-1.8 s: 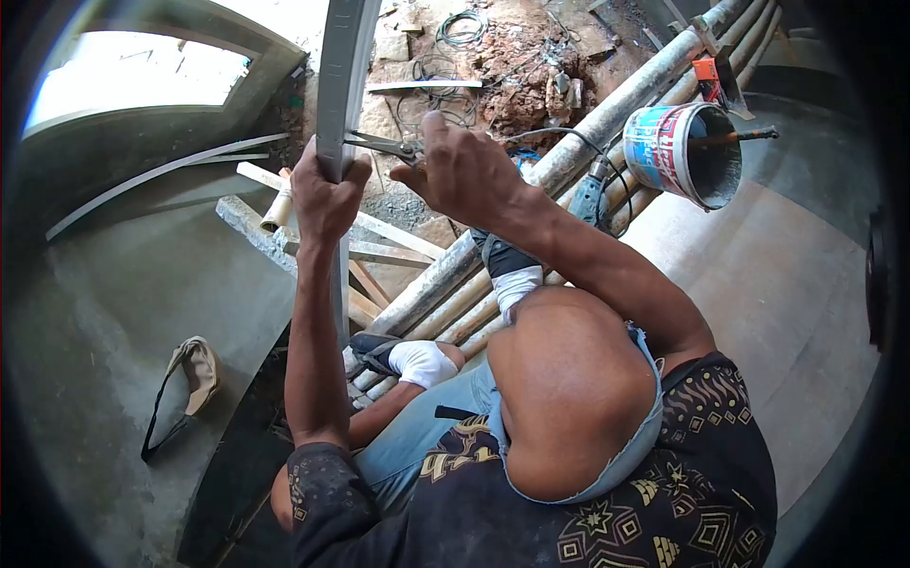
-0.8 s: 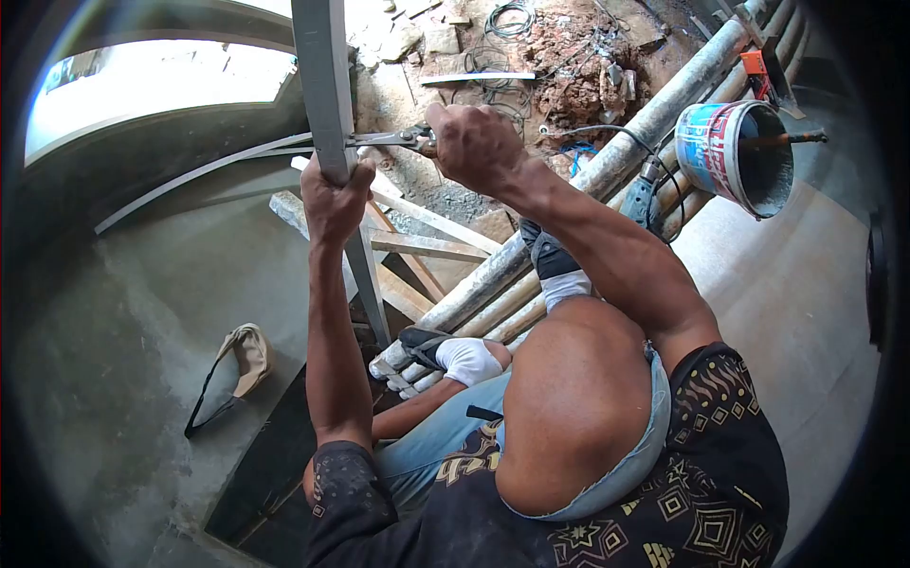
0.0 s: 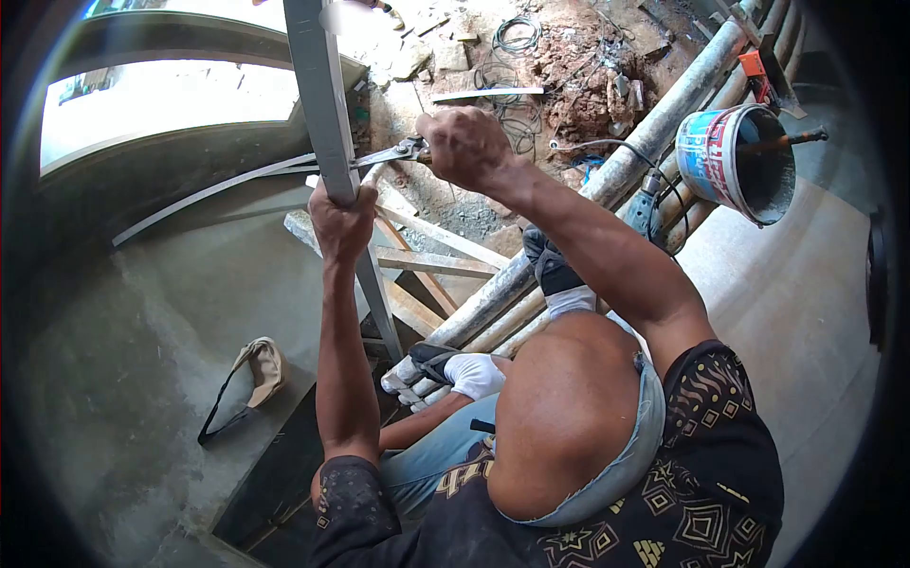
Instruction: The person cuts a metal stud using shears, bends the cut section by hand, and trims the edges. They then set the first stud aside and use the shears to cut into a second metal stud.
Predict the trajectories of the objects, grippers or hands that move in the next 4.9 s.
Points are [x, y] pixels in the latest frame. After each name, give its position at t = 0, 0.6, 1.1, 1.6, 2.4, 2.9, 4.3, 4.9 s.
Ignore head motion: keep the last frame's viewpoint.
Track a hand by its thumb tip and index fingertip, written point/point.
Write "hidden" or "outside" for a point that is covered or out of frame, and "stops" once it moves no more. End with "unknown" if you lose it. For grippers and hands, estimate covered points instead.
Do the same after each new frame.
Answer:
metal shears: [408, 149] [401, 160] [512, 167] [514, 159] [440, 162] [433, 160] stops
long metal stud: [338, 176] [331, 180] [348, 166] [357, 162] [358, 168] [356, 166] [362, 171] [362, 173]
left hand: [369, 178]/[361, 182] [356, 182]/[345, 181] [380, 187]/[367, 181] [363, 166]/[370, 160] [399, 173]/[380, 170] [395, 167]/[381, 169] [390, 165]/[382, 170] [392, 173]/[379, 174]
right hand: [434, 128]/[436, 133] [421, 140]/[427, 135] [530, 173]/[534, 157] [528, 166]/[530, 149] [462, 171]/[467, 153] [456, 168]/[463, 150] stops

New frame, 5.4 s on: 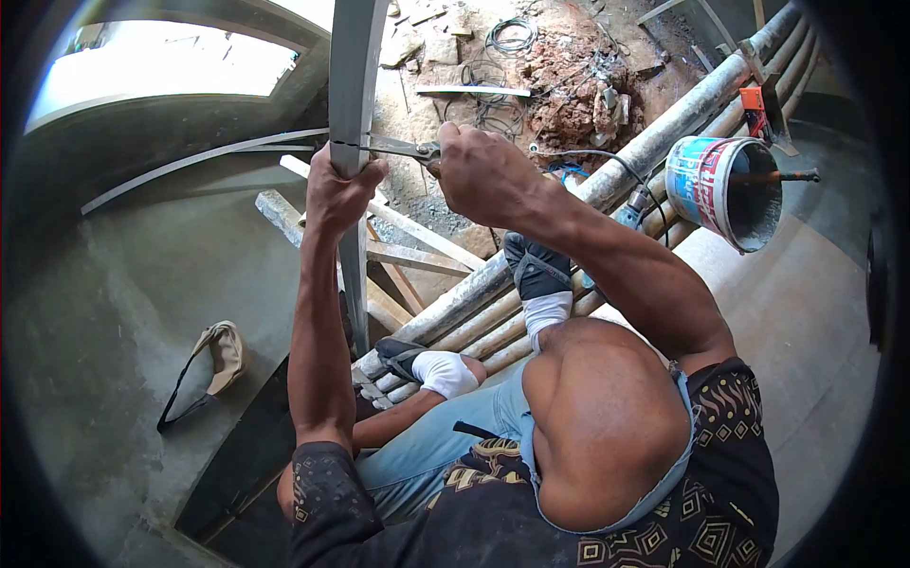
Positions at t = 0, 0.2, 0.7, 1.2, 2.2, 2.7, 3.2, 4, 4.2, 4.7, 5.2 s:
metal shears: [425, 152] [426, 148] [426, 149] [424, 148] [428, 143] [427, 143] [429, 141] [495, 164] [480, 172] [436, 172] [431, 169]
long metal stud: [348, 156] [348, 153] [349, 156] [348, 158] [346, 157] [344, 152] [350, 156] [341, 166] [346, 169] [357, 173] [357, 174]
left hand: [385, 162]/[372, 163] [386, 153]/[375, 175] [387, 156]/[376, 165] [386, 157]/[373, 163] [382, 157]/[372, 163] [380, 154]/[376, 164] [386, 156]/[378, 167] [380, 170]/[353, 149] [383, 158]/[356, 145] [389, 164]/[379, 162] [385, 166]/[375, 163]
right hand: [441, 156]/[455, 150] [454, 152]/[457, 141] [449, 148]/[457, 138] [448, 141]/[458, 142] [437, 136]/[460, 137] [431, 145]/[457, 147] [460, 128]/[462, 143] [491, 181]/[515, 166] [471, 193]/[499, 179] [444, 185]/[470, 169] [453, 175]/[468, 156]

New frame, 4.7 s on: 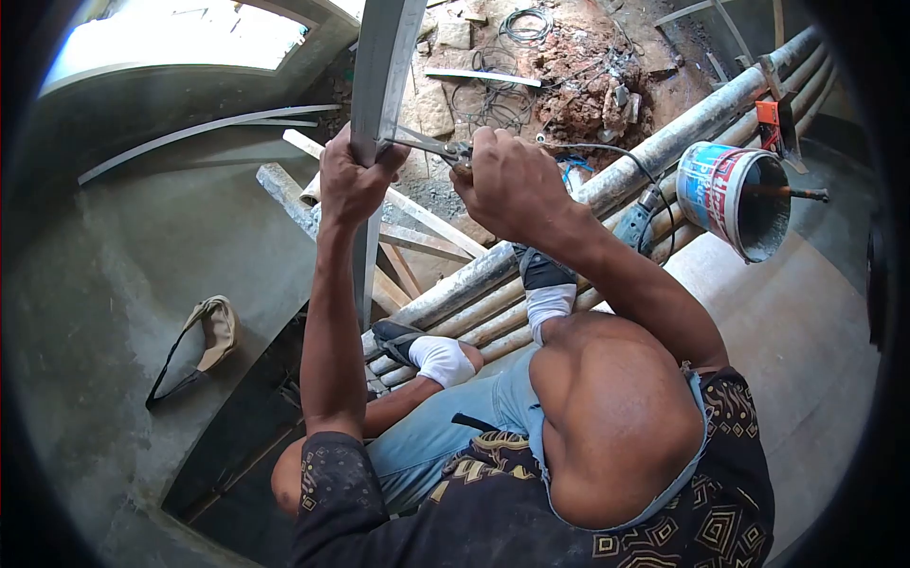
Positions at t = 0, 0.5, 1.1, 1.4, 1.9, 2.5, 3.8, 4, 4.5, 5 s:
long metal stud: [370, 148] [369, 149] [370, 151] [369, 149] [368, 148] [368, 147] [373, 147] [373, 149] [377, 148] [382, 162]
left hand: [404, 141]/[393, 137] [400, 142]/[389, 139] [407, 134]/[393, 133] [406, 132]/[392, 136] [407, 135]/[392, 140] [401, 139]/[392, 139] [404, 147]/[393, 147] [405, 146]/[393, 146] [410, 147]/[395, 154] [366, 71]/[368, 39]
right hand: [460, 166]/[488, 152] [471, 156]/[486, 139] [477, 162]/[492, 144] [476, 167]/[491, 129] [473, 166]/[489, 146] [468, 152]/[487, 126] [470, 159]/[486, 138] [471, 148]/[484, 144] [477, 146]/[487, 146] [481, 141]/[484, 129]

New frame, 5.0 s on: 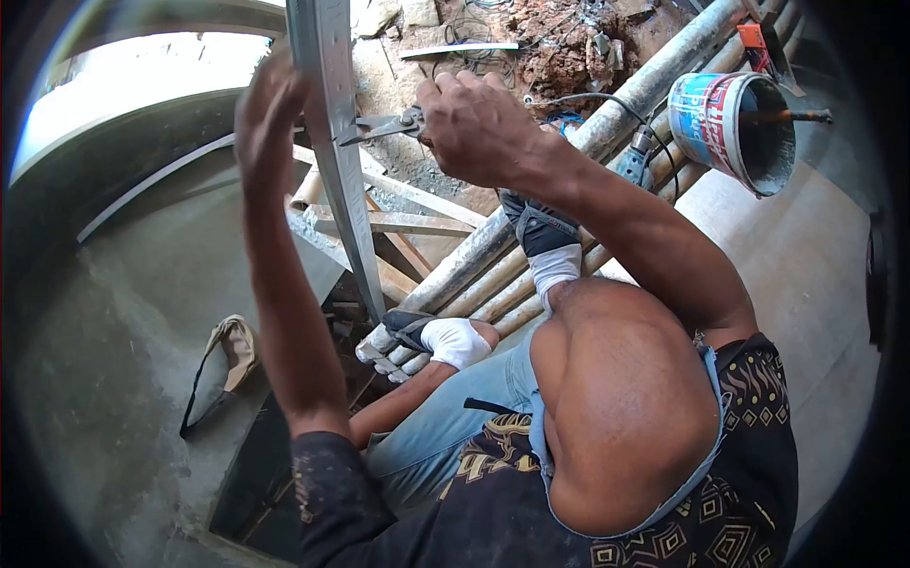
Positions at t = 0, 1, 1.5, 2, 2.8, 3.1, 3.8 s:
metal shears: [407, 124] [384, 118] [384, 119] [413, 107] [400, 140] [382, 135] [366, 122]
long metal stud: [338, 156] [341, 170] [337, 176] [326, 175] [293, 183] [299, 196] [274, 227]
left hand: [296, 73]/[300, 40] [352, 9]/[352, 9] [349, 14]/[347, 19] [303, 13]/[301, 17] [321, 22]/[301, 1] [315, 38]/[295, 7] [302, 49]/outside
right hand: [439, 112]/[441, 99] [406, 102]/[402, 95] [417, 93]/[412, 94] [432, 91]/[435, 81] [416, 165]/[407, 113] [388, 156]/[392, 103] [385, 138]/[405, 117]

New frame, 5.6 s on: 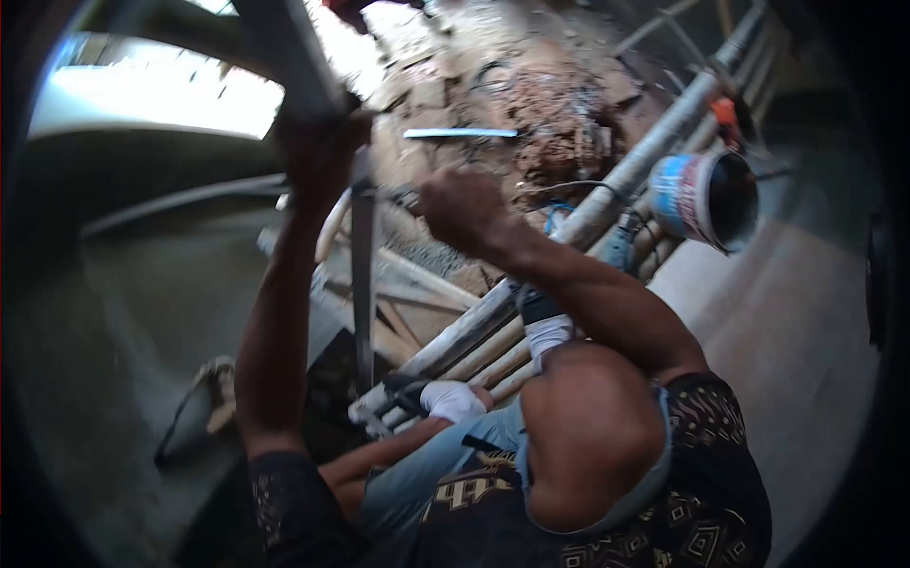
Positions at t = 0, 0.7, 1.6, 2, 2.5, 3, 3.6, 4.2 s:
metal shears: [412, 195] [402, 184] [535, 118] [591, 96] [618, 167] [633, 228] [577, 220] [583, 196]
long metal stud: [363, 234] [344, 264] [294, 315] [318, 242] [321, 257] stops
short metal stud piece: hidden hidden [549, 82] [522, 65] [536, 151] [512, 183] [433, 116] outside
left hand: [370, 108]/[347, 102] [374, 96]/[361, 68] [403, 193]/[319, 163] [335, 222]/[300, 212] [472, 263]/[451, 224] [442, 238]/[431, 226] [431, 164]/[430, 168] [380, 142]/[407, 144]
right hand: [418, 197]/[433, 194] [424, 187]/[431, 178] [536, 62]/[531, 36] [510, 73]/[524, 76] [435, 173]/[451, 184] [628, 250]/[624, 244] [568, 248]/[568, 240] [572, 215]/[573, 215]

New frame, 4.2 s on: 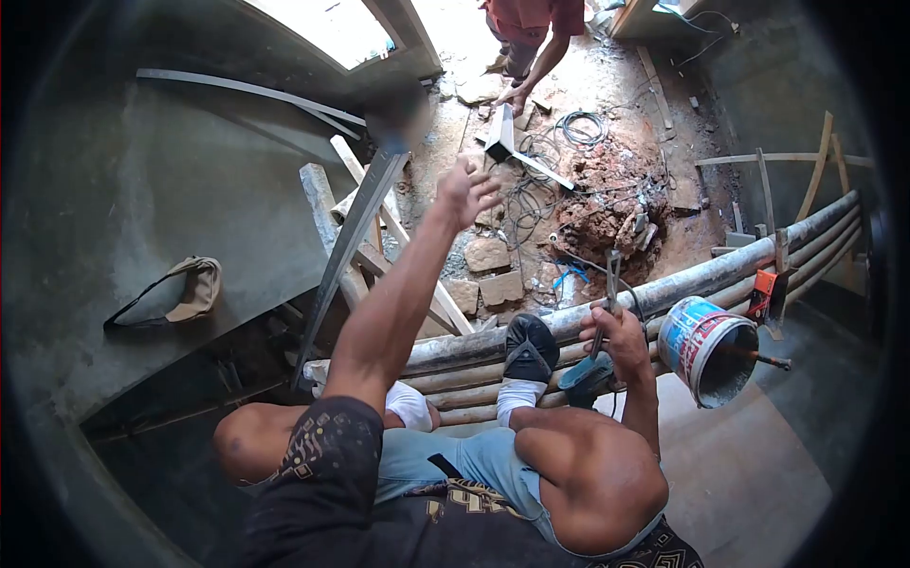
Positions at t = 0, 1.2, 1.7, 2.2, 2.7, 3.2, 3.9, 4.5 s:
metal shears: [611, 298] [543, 263] [502, 235] [489, 261] [486, 270] [484, 274] [488, 269] [485, 266]
long metal stud: [350, 234] [418, 229] [428, 242] [434, 267] [432, 275] stops
left hand: [461, 150]/[483, 163] [453, 229]/[439, 198] [457, 244]/[441, 229] [463, 264]/[451, 245] [464, 277]/[451, 256] [453, 280]/[444, 268] [456, 277]/[442, 269] [461, 276]/[452, 259]
right hand: [594, 310]/[593, 309] [535, 268]/[546, 232] [501, 251]/[508, 219] [504, 272]/[500, 238] [498, 282]/[499, 267] [492, 282]/[497, 264] [500, 274]/[497, 255] [497, 276]/[499, 258]

